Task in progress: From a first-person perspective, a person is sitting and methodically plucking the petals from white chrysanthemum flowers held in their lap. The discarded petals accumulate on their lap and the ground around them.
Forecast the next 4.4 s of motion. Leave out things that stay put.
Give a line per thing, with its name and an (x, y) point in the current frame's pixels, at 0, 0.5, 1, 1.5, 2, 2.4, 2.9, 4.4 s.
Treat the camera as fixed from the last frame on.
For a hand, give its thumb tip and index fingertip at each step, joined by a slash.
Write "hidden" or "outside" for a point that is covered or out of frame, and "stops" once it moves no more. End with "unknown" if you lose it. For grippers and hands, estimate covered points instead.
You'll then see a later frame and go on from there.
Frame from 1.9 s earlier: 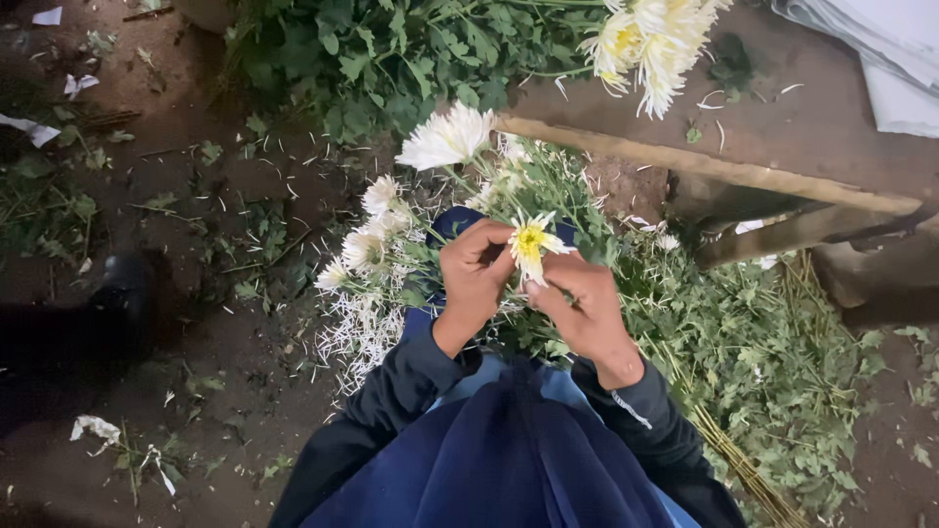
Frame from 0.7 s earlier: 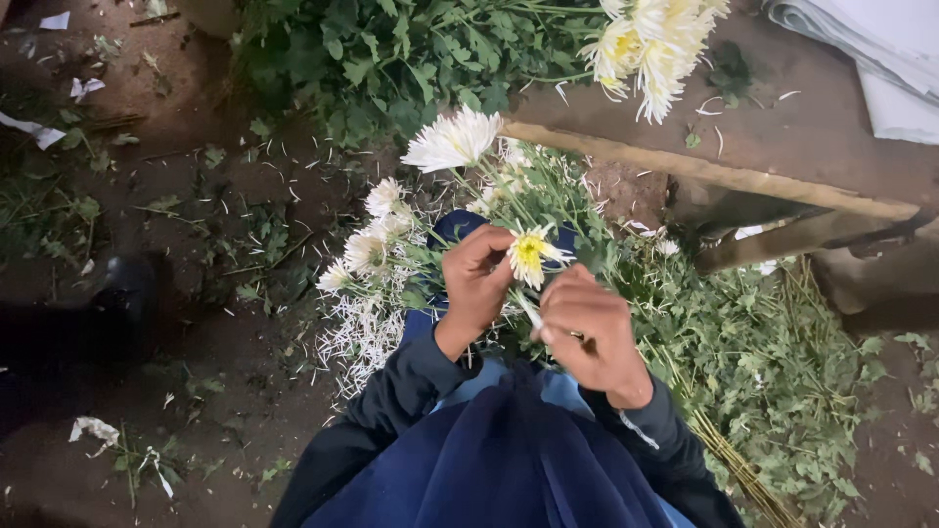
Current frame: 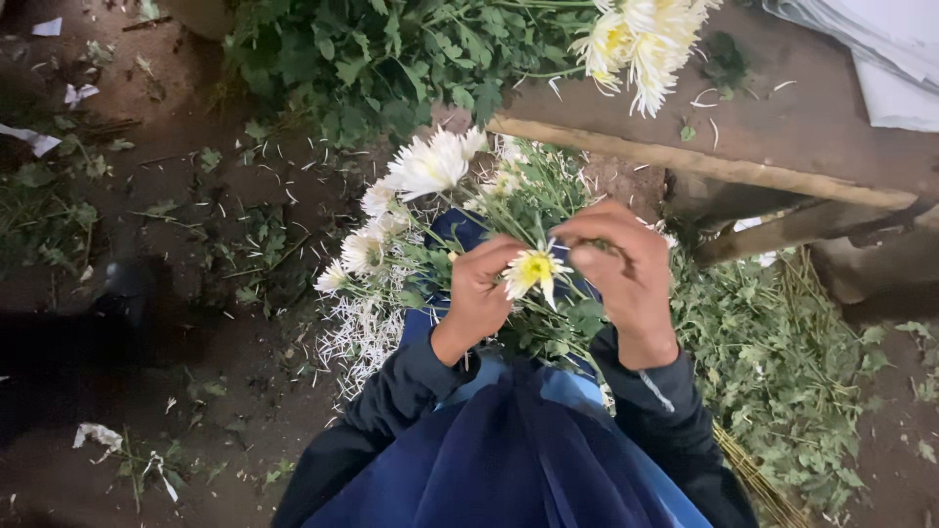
white chrysanthemum sprig: (516, 258) (489, 247) (467, 244) (493, 213) (515, 238) (511, 247) (518, 257) (509, 260)
left hand: (533, 262)/(540, 263) (545, 279)/(556, 278) (505, 267)/(504, 252) (512, 240)/(505, 233) (529, 236)/(516, 260) (514, 259)/(517, 268) (523, 266)/(526, 265) (509, 272)/(507, 270)
right hand: (572, 250)/(555, 232) (495, 238)/(492, 208) (480, 231)/(475, 215) (523, 226)/(516, 212) (569, 225)/(562, 216) (579, 214)/(557, 218) (546, 227)/(536, 232) (615, 260)/(605, 252)

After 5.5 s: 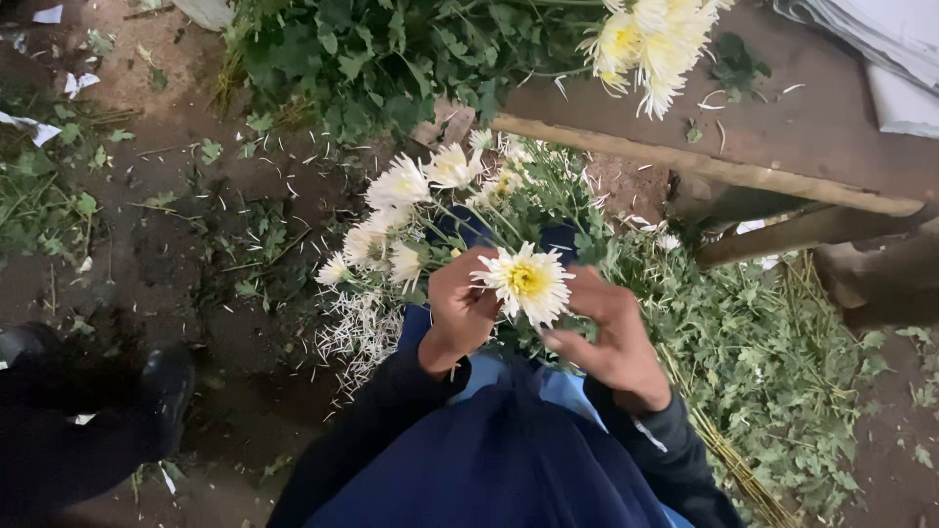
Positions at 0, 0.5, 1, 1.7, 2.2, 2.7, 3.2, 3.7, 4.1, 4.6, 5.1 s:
left hand: (507, 273)/(509, 261) (508, 276)/(504, 257) (510, 274)/(505, 259) (522, 286)/(515, 254) (510, 269)/(506, 241) (524, 263)/(518, 251) (527, 260)/(532, 268) (531, 277)/(541, 274) (519, 286)/(530, 285) (510, 288)/(527, 289) (511, 295)/(524, 288)
right hand: (542, 342)/(544, 335) (576, 336)/(561, 326) (572, 339)/(565, 343) (543, 345)/(535, 344) (534, 324)/(541, 343) (510, 318)/(509, 342) (547, 385)/(539, 372) (555, 253)/(548, 239) (615, 204)/(611, 220) (592, 222)/(581, 231) (596, 253)/(585, 253)

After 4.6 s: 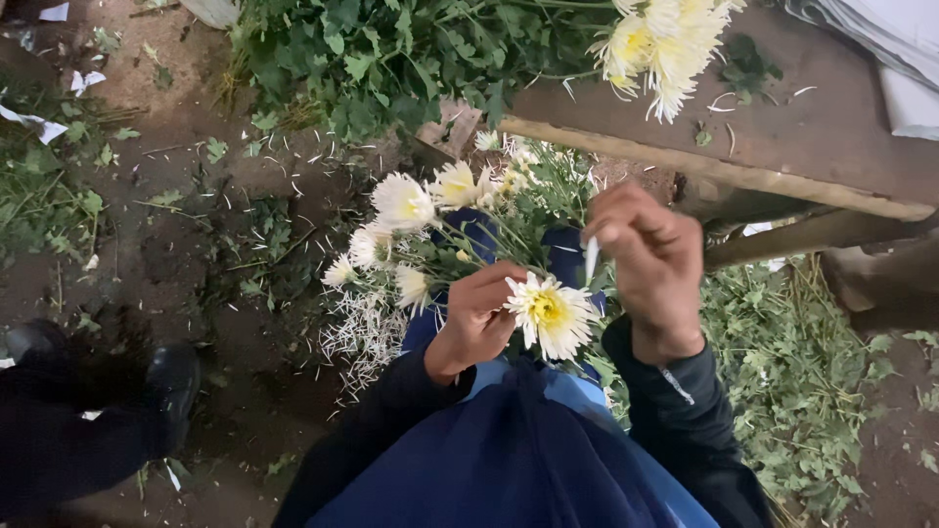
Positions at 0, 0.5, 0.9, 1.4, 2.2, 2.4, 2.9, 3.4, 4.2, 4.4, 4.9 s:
white chrysanthemum sprig: (525, 285) (523, 286) (525, 288) (525, 290) (527, 290) (528, 290) (526, 290) (527, 292) (524, 292) (520, 292) (491, 266)
left hand: (517, 293)/(535, 294) (518, 299)/(531, 292) (526, 301)/(538, 296) (527, 301)/(536, 292) (522, 303)/(532, 299) (526, 300)/(533, 302) (527, 301)/(536, 300) (533, 304)/(540, 304) (538, 315)/(547, 317) (546, 317)/(552, 327) (516, 326)/(520, 292)
right hand: (603, 229)/(592, 237) (607, 260)/(596, 260) (597, 268)/(591, 268) (588, 310)/(584, 299) (659, 313)/(648, 309) (615, 304)/(603, 290) (597, 300)/(590, 296) (566, 293)/(558, 272) (566, 245)/(560, 254) (538, 282)/(534, 291) (504, 239)/(501, 229)

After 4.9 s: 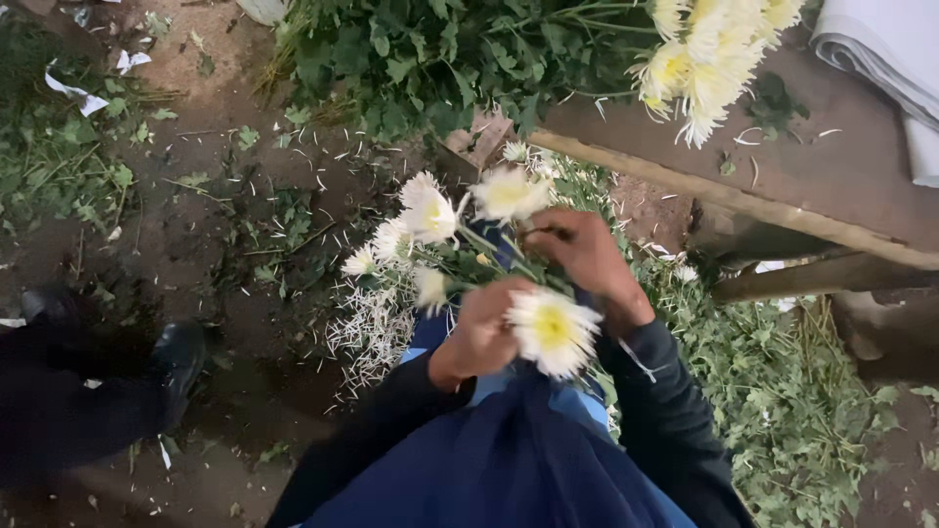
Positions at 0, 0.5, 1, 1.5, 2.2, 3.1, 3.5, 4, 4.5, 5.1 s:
white chrysanthemum sprig: (514, 270) (522, 243) (531, 282) (526, 286) (524, 289) (527, 299) (536, 302) stops
left hand: (535, 329)/(540, 297) (543, 260)/(526, 220) (533, 272)/(545, 260) (545, 300)/(542, 291) (544, 298)/(539, 287) (556, 318)/(550, 308) (561, 320)/(557, 304) (550, 319)/(568, 304) (553, 314)/(566, 320) (559, 317)/(567, 324)
right hand: (528, 246)/(526, 236) (552, 251)/(552, 252) (616, 295)/(614, 275) (661, 283)/(647, 275) (614, 314)/(612, 300) (658, 320)/(647, 313) (611, 324)/(612, 324) (641, 296)/(631, 287) (609, 306)/(600, 292) (585, 293)/(583, 295)

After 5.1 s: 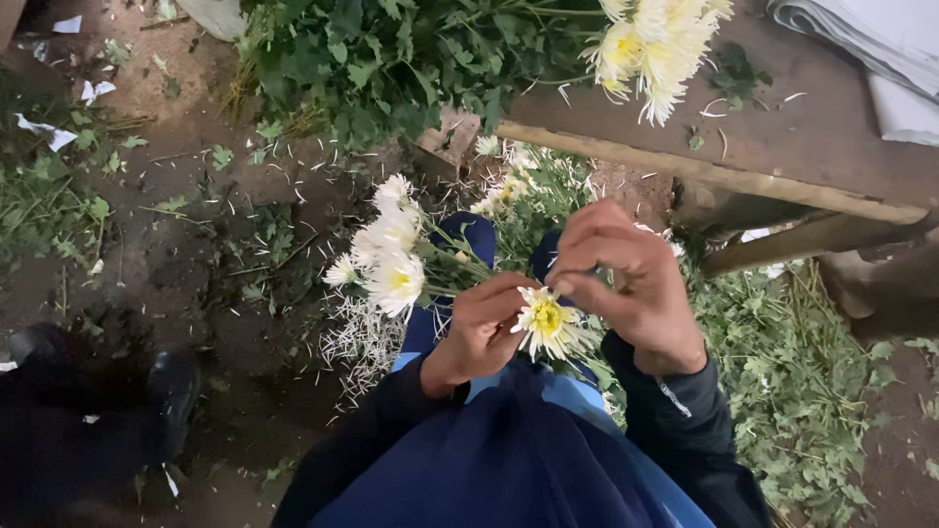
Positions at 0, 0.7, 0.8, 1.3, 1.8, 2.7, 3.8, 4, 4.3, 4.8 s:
white chrysanthemum sprig: (511, 299) (509, 302) (510, 302) (508, 302) (508, 303) (511, 278) (516, 278) stops
left hand: (535, 306)/(543, 312) (534, 310)/(541, 299) (533, 307)/(533, 298) (531, 318)/(537, 310) (535, 319)/(548, 314) (512, 284)/(532, 267) (537, 278)/(532, 273) (529, 274)/(529, 273) stops
right hand: (553, 280)/(551, 282) (564, 254)/(549, 255) (546, 275)/(525, 269) (549, 277)/(529, 274) (586, 250)/(575, 259) (602, 357)/(571, 347) (534, 347)/(535, 353) (537, 337)/(539, 352) (516, 346)/(505, 347) (519, 326)/(523, 342)

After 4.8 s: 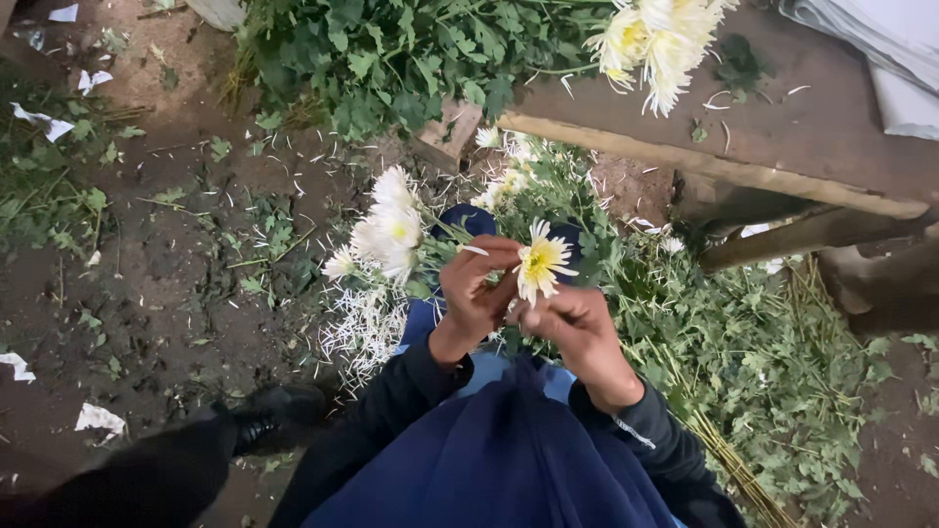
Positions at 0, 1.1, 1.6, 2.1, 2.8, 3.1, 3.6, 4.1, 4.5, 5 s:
white chrysanthemum sprig: (516, 264) (518, 263) (508, 278) (469, 281) (500, 242) (498, 249) (517, 236) (513, 243) (504, 261) (500, 257)
left hand: (523, 259)/(520, 261) (527, 268)/(524, 267) (537, 284)/(541, 283) (544, 314)/(551, 308) (549, 354)/(565, 338) (564, 324)/(563, 304) (528, 274)/(521, 230) (520, 269)/(527, 240) (513, 272)/(523, 260) (503, 266)/(508, 256)
right hand: (516, 315)/(520, 332) (531, 360)/(513, 360) (623, 252)/(609, 258) (480, 255)/(462, 248) (533, 243)/(535, 242) (513, 250)/(514, 248) (633, 274)/(656, 242) (596, 278)/(608, 250) (552, 265)/(554, 245) (550, 295)/(545, 280)

